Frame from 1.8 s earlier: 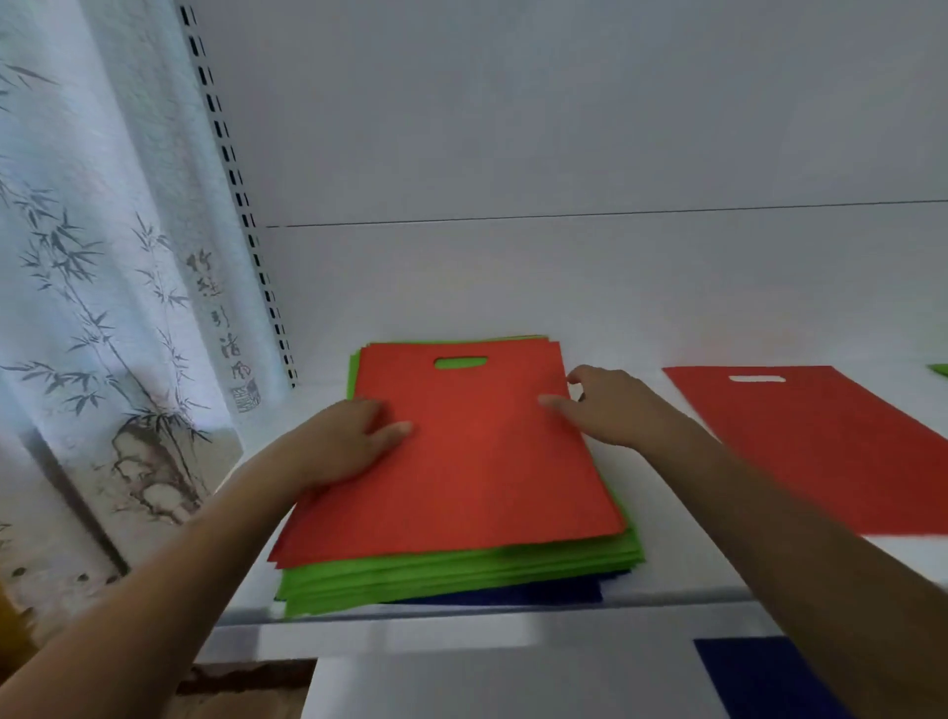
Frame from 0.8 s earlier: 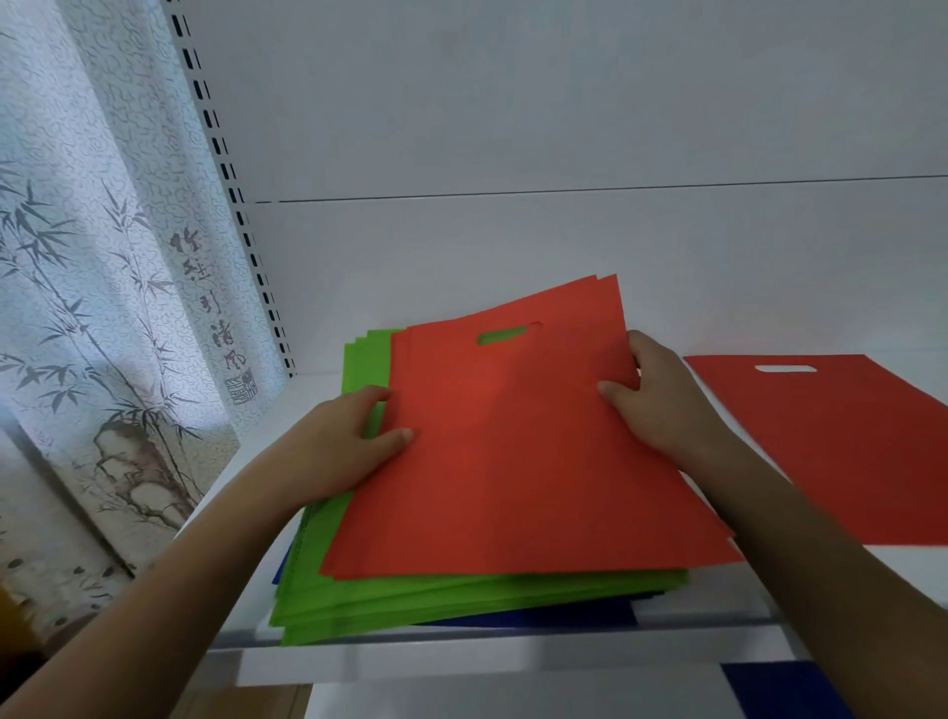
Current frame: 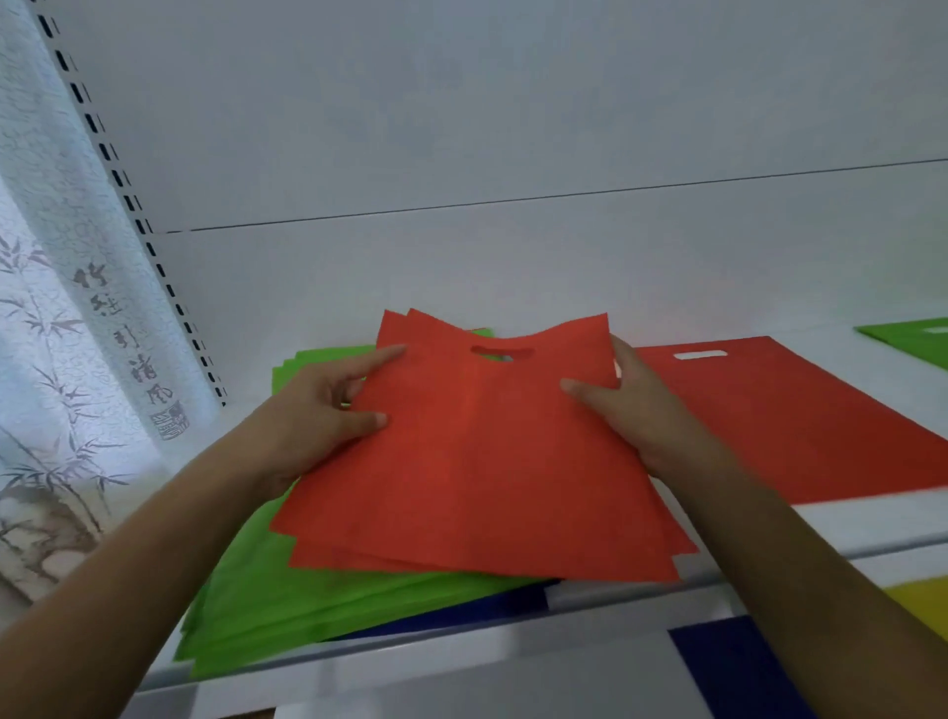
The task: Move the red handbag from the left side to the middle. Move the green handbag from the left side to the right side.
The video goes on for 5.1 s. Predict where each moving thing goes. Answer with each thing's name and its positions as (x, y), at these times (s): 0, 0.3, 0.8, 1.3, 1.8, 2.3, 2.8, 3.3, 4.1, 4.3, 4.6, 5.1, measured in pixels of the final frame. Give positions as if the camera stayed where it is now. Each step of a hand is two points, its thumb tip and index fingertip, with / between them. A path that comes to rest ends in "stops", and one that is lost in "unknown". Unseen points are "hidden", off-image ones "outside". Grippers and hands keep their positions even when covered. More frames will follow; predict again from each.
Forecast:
red handbag: (489, 448) (517, 449) (768, 426) (805, 423) (762, 413) (752, 400) stops
green handbag: (281, 519) (281, 519) (281, 519) (281, 519) (281, 519) (281, 519) (281, 519) (421, 457) (433, 463) (436, 419) (456, 446) (529, 430)
left hand: (388, 422)/(412, 344) (430, 416)/(459, 354) (676, 378)/(719, 317) (730, 412)/(713, 387) (705, 408)/(671, 406) (571, 380)/(554, 353) (326, 442)/(283, 443) (359, 452)/(325, 420) (368, 476)/(346, 397) (345, 433)/(319, 369) (355, 430)/(388, 392) (439, 436)/(461, 372)
right hand: (562, 383)/(575, 338) (602, 393)/(629, 318) (828, 387)/(828, 334) (850, 375)/(846, 328) (802, 370)/(795, 349) (612, 366)/(578, 335) (454, 408)/(479, 368) (497, 399)/(510, 344) (515, 397)/(493, 346) (521, 356)/(501, 298) (529, 380)/(528, 316) (592, 366)/(601, 304)

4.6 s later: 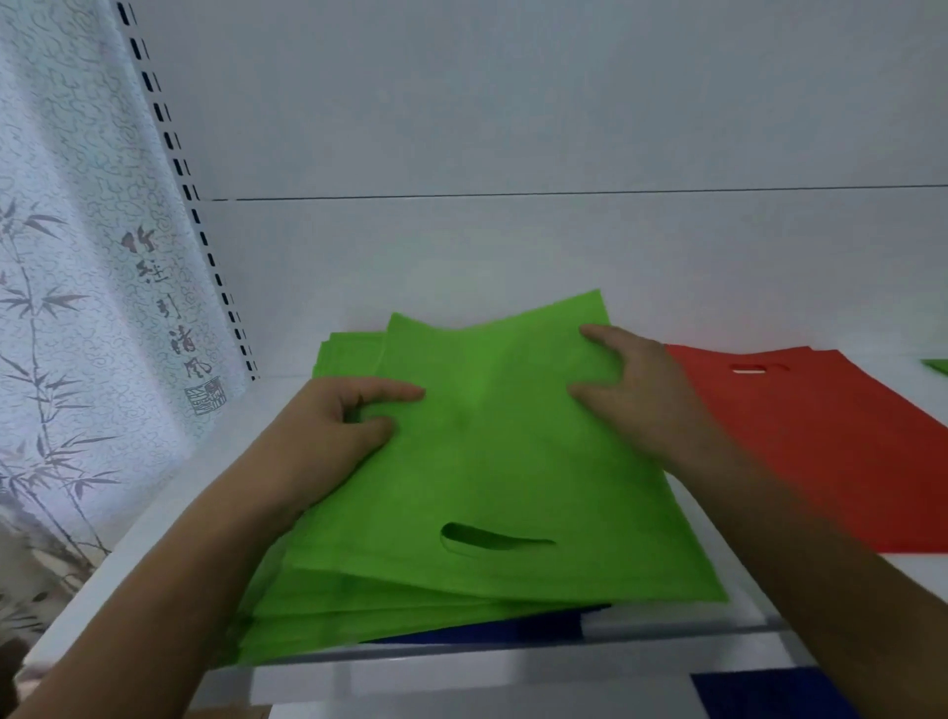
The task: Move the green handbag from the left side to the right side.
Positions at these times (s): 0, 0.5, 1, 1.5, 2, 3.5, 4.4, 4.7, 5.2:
green handbag: (496, 452) (546, 454) outside outside outside outside stops
green handbag: (341, 368) (341, 368) (341, 368) (341, 368) (341, 368) (341, 368) (341, 368) (341, 368) (513, 467)
left hand: (390, 423)/(428, 386) (477, 438)/(509, 374) outside outside outside outside (417, 541)/(382, 486) (363, 453)/(324, 404) (398, 475)/(390, 416)
right hand: (574, 386)/(578, 319) (646, 379)/(661, 313) outside outside outside outside (547, 406)/(553, 387) (513, 413)/(535, 376) (540, 420)/(565, 368)

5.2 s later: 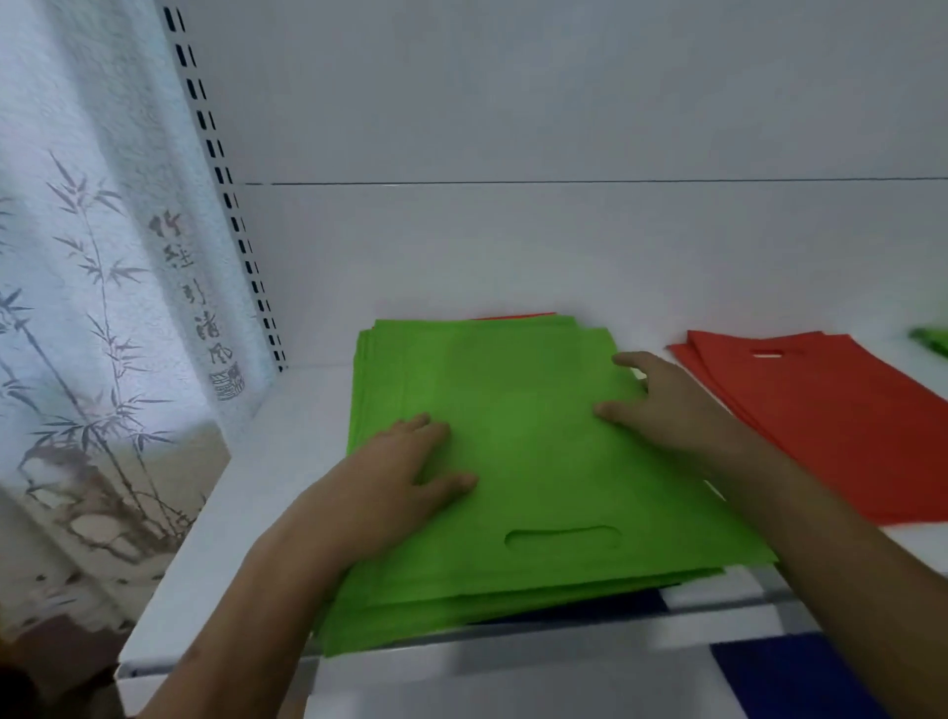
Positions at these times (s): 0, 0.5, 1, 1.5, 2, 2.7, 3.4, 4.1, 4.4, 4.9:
green handbag: (526, 452) (548, 452) (548, 429) (589, 527) (884, 583) outside outside outside outside outside
left hand: (475, 466)/(452, 408) (466, 449)/(452, 401) (455, 414)/(433, 367) (510, 453)/(549, 413) (816, 507)/outside outside outside outside outside outside
right hand: (592, 408)/(610, 357) (617, 402)/(614, 362) (632, 374)/(618, 319) (703, 454)/(703, 404) outside outside outside outside outside outside

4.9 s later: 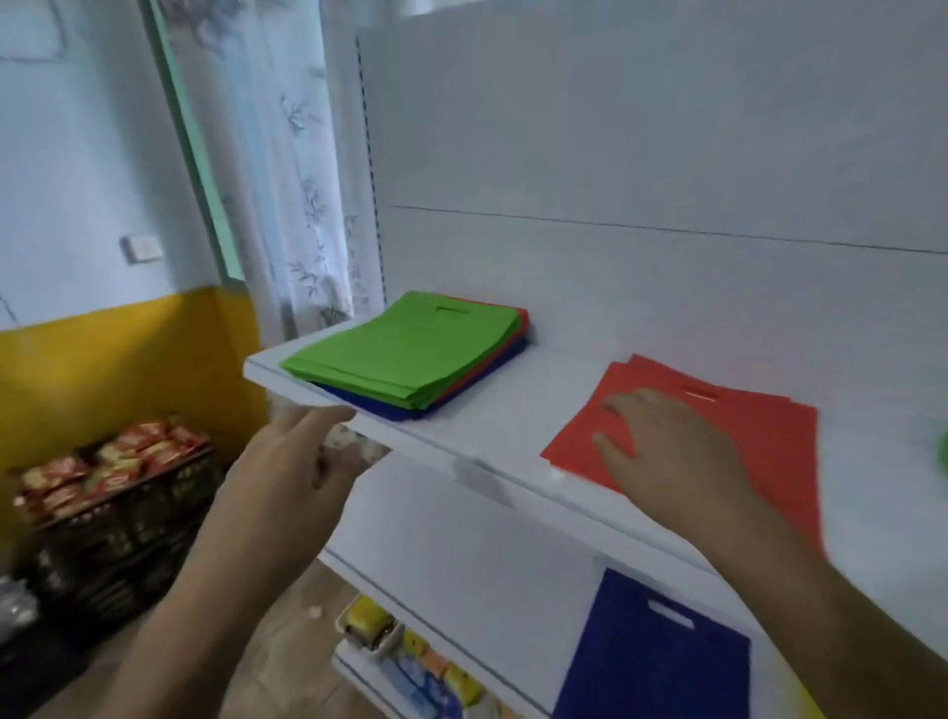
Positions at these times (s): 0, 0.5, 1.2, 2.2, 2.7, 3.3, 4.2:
green handbag: (407, 341) (407, 341) (455, 385) (470, 399) (464, 406) (489, 478) outside
left hand: (357, 440)/(360, 401) (282, 365)/(287, 338) (358, 335)/(368, 330) (373, 337)/(388, 312) (344, 345)/(367, 329) (377, 387)/(405, 377) (929, 675)/outside
right hand: (593, 421)/(593, 391) (446, 351)/(463, 346) (451, 345)/(480, 335) (463, 327)/(468, 296) (459, 330)/(464, 288) (500, 430)/(527, 369) outside

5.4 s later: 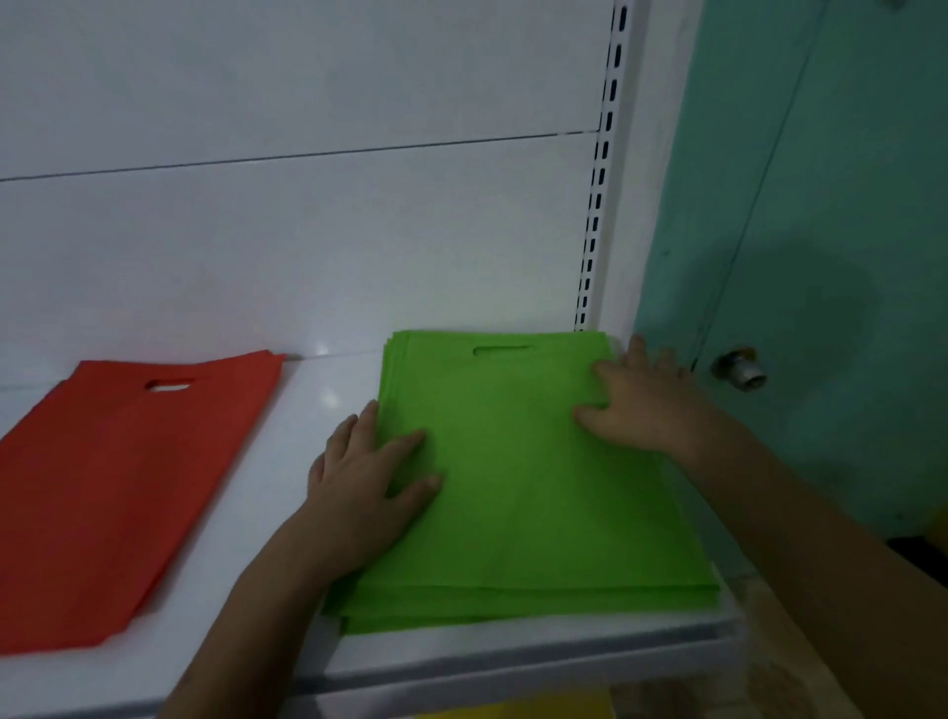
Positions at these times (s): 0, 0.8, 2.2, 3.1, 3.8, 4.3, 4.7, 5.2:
green handbag: (511, 463) hidden hidden (311, 474) stops
green handbag: outside outside outside outside outside hidden outside (462, 589)
left hand: (440, 468)/(425, 419) outside outside outside outside unknown
right hand: (574, 415)/(592, 372) outside outside outside outside outside outside (606, 495)/(677, 402)

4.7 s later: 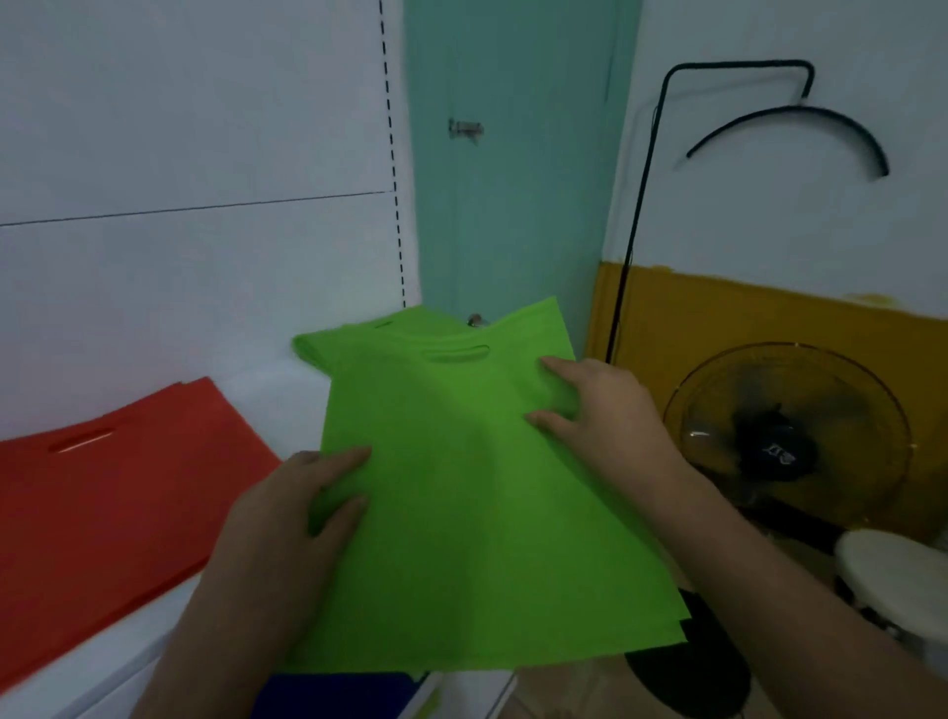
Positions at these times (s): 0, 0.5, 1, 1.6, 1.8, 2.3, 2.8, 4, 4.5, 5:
green handbag: (467, 497) (473, 364) (443, 353) (451, 336) (451, 336) hidden hidden hidden hidden hidden
left hand: (364, 499)/(377, 442) (420, 374)/(403, 344) (408, 369)/(379, 363) (393, 377)/(376, 362) (342, 460)/(311, 449) unknown
right hand: (526, 410)/(539, 349) (498, 315)/(501, 277) (441, 329)/(438, 321) (414, 341)/(394, 324) (344, 397)/(315, 380) outside outside outside outside outside

